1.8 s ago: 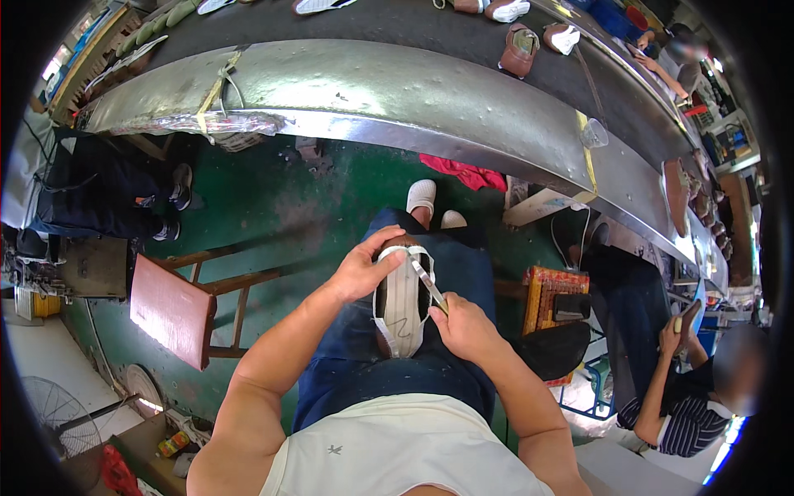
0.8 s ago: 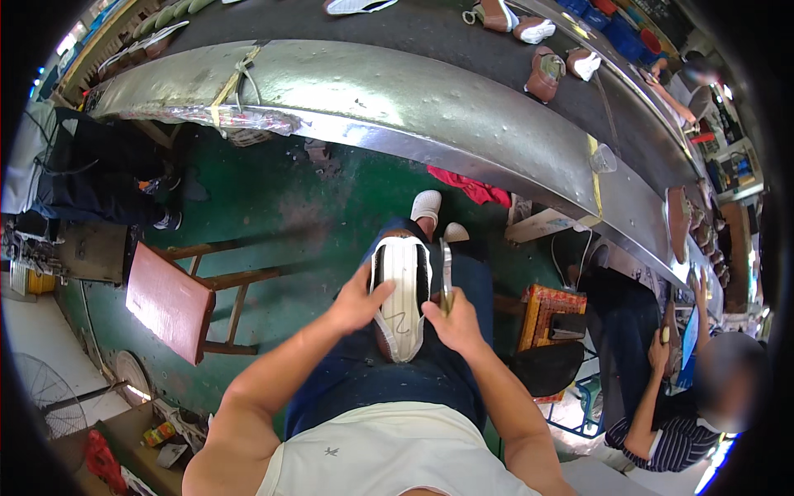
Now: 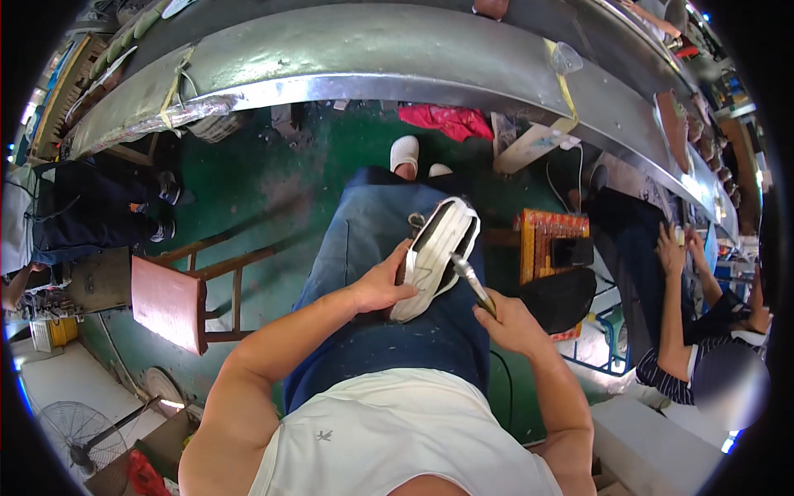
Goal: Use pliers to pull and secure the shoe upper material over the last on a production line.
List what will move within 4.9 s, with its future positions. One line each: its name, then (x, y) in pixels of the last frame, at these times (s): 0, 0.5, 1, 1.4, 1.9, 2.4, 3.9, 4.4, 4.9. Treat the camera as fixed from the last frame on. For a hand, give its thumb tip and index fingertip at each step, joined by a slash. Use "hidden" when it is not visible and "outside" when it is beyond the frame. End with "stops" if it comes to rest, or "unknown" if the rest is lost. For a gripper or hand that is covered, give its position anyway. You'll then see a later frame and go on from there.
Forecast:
metal lasting pliers: (475, 285) (446, 278) (448, 264) (460, 260) (455, 228) (451, 260) (466, 285) (460, 275) (451, 264)
left hand: (414, 291)/(414, 243) (405, 249)/(419, 247) (400, 241)/(404, 237) (422, 261)/(428, 232) (426, 264)/(435, 233) (406, 271)/(397, 248) (412, 228)/(426, 240) (413, 232)/(428, 239) (407, 241)/(418, 238)
right hand: (479, 312)/(481, 297) (465, 300)/(470, 287) (458, 288)/(464, 255) (468, 282)/(474, 276) (457, 247)/(465, 247) (454, 273)/(457, 280) (474, 320)/(470, 297) (461, 303)/(460, 301) (465, 289)/(475, 281)

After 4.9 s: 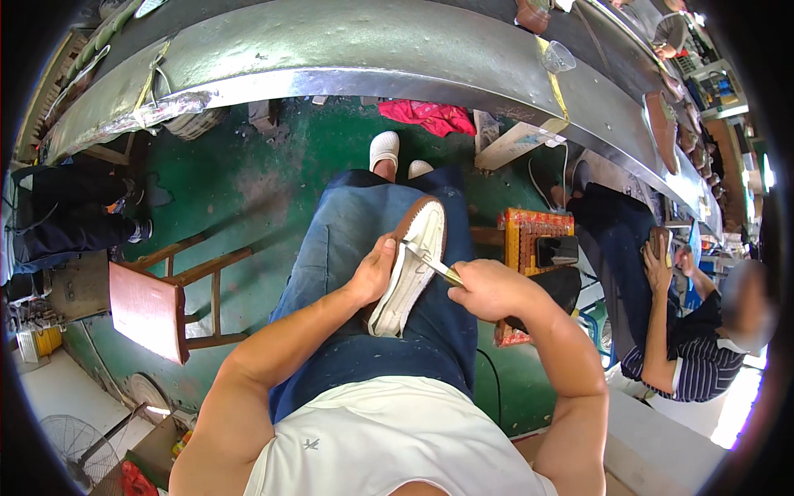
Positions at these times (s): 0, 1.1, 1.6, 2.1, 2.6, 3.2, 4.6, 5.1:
brown shoe on a last with white insole: (408, 267) (410, 262) (405, 264) (404, 262) (404, 262) (410, 262) (437, 236) (445, 269)
metal lasting pliers: (437, 265) (455, 268) (438, 231) (434, 292) (426, 295) (430, 317) (471, 292) (521, 289)
left hand: (389, 240)/(400, 236) (426, 239)/(414, 231) (422, 240)/(404, 231) (425, 240)/(411, 233) (422, 240)/(408, 231) (414, 269)/(392, 226) (438, 258)/(445, 204) (449, 269)/(451, 219)
right hand: (451, 292)/(461, 283) (466, 291)/(453, 291) (450, 254)/(455, 263) (448, 315)/(453, 291) (436, 316)/(444, 292) (443, 335)/(451, 325) (476, 296)/(457, 305) (502, 299)/(497, 296)

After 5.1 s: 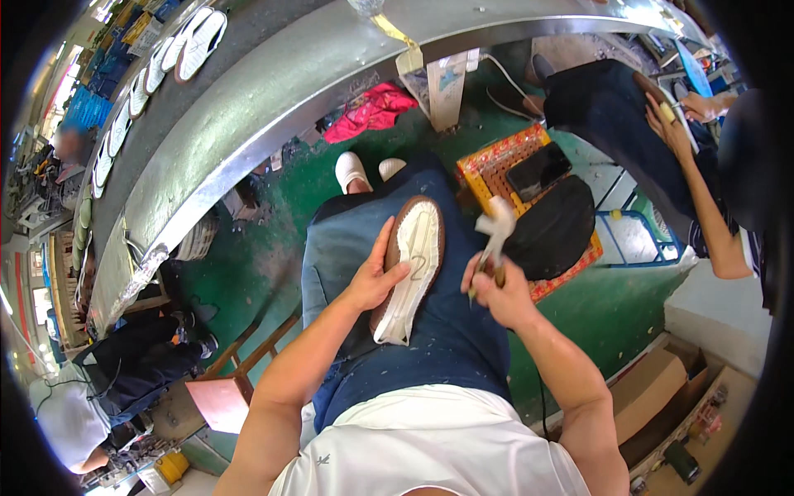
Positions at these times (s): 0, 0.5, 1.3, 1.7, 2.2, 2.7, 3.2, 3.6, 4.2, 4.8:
metal lasting pliers: (491, 248) (461, 202) (452, 279) (450, 275) (440, 264) (448, 253) (444, 255) (468, 267) (470, 244) (453, 256)
left hand: (410, 268)/(391, 219) (412, 269)/(390, 222) (394, 258)/(384, 227) (394, 256)/(384, 226) (390, 255)/(380, 226) (392, 258)/(381, 227) (394, 258)/(382, 228) (404, 262)/(385, 230) (404, 248)/(401, 242) (395, 245)/(397, 239)
right hand: (473, 271)/(471, 269) (448, 179)/(431, 201) (447, 303)/(441, 304) (433, 298)/(432, 299) (428, 287)/(437, 289) (444, 276)/(450, 274) (449, 276)/(447, 258) (468, 291)/(467, 277) (449, 273)/(448, 269) (440, 275)/(447, 266)

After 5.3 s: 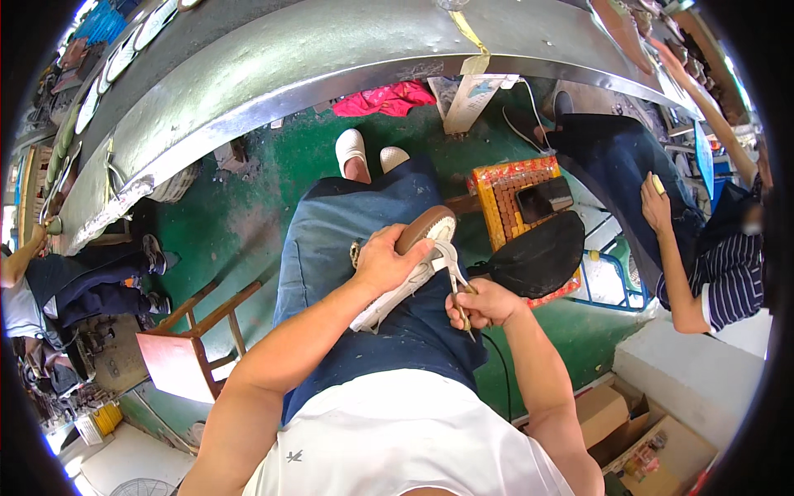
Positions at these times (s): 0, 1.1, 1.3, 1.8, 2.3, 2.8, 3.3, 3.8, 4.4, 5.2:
brown shoe on a last with white insole: (404, 267) (387, 260) (359, 234) (271, 131) (262, 133) (273, 116) outside outside outside outside
metal lasting pliers: (457, 280) (462, 229) (476, 263) (434, 283) stops
brown shoe on a last with white insole: hidden hidden outside outside outside outside outside outside outside (170, 23)
left hand: (424, 245)/(409, 233) (403, 242)/(385, 221) (345, 196)/(357, 186) (245, 138)/(303, 115) (240, 135)/(287, 107) (262, 136)/(310, 116) (311, 152)/(330, 146) (250, 20)/(256, 18) outside (172, 74)/(157, 89)
right hand: (452, 298)/(448, 309) (453, 251)/(455, 262) (460, 274)/(460, 285) (402, 274)/(401, 239) (271, 148)/(264, 92) (308, 197)/(334, 90) outside outside outside outside

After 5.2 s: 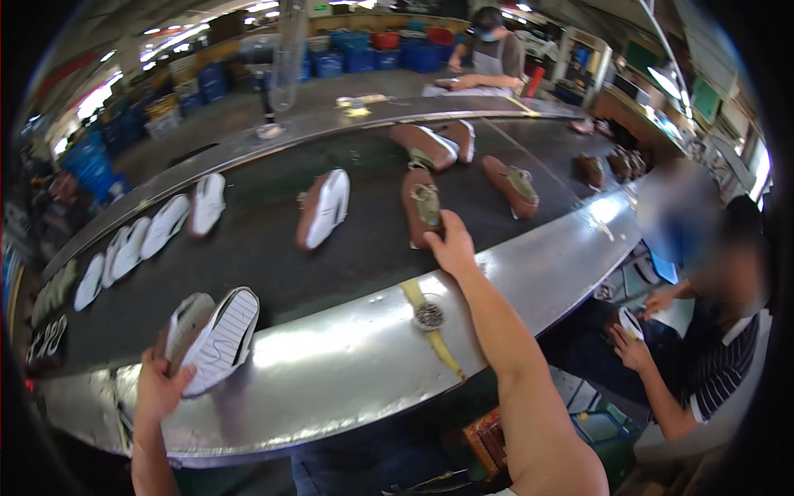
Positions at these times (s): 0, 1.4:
brown shoe on a last with white insole: (222, 341) outside
brown shoe on a last with white insole: (182, 332) (192, 437)
left hand: (192, 371)/(177, 376) outside
right hand: (433, 234)/(446, 210) outside

